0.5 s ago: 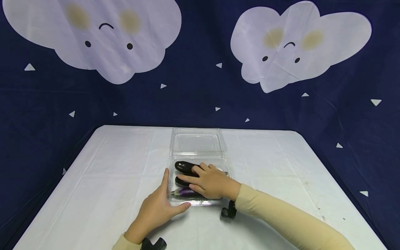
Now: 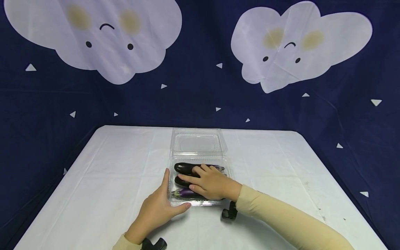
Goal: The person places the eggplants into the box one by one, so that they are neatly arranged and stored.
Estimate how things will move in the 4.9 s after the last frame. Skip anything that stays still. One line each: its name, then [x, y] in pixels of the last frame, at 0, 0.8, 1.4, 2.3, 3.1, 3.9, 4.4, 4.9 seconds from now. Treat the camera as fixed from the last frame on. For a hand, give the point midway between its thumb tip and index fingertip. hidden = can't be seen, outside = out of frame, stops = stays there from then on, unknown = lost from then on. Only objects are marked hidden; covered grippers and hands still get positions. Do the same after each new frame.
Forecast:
left hand: [179, 186] [178, 185] [175, 182] [167, 157] [173, 145] [172, 145] [171, 140] [169, 136]
right hand: [184, 182] [206, 178] [224, 167] [224, 149] [224, 144] [224, 143] [228, 138] [230, 135]

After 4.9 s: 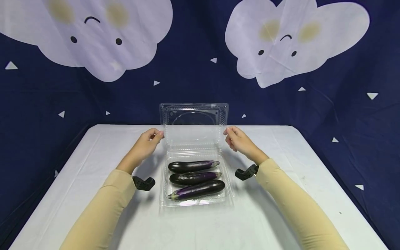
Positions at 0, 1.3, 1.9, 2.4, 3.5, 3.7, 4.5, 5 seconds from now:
left hand: [163, 135] [161, 148] [162, 164] [164, 175] [163, 188] stops
right hand: [226, 132] [233, 148] [233, 161] [231, 169] [232, 182] stops

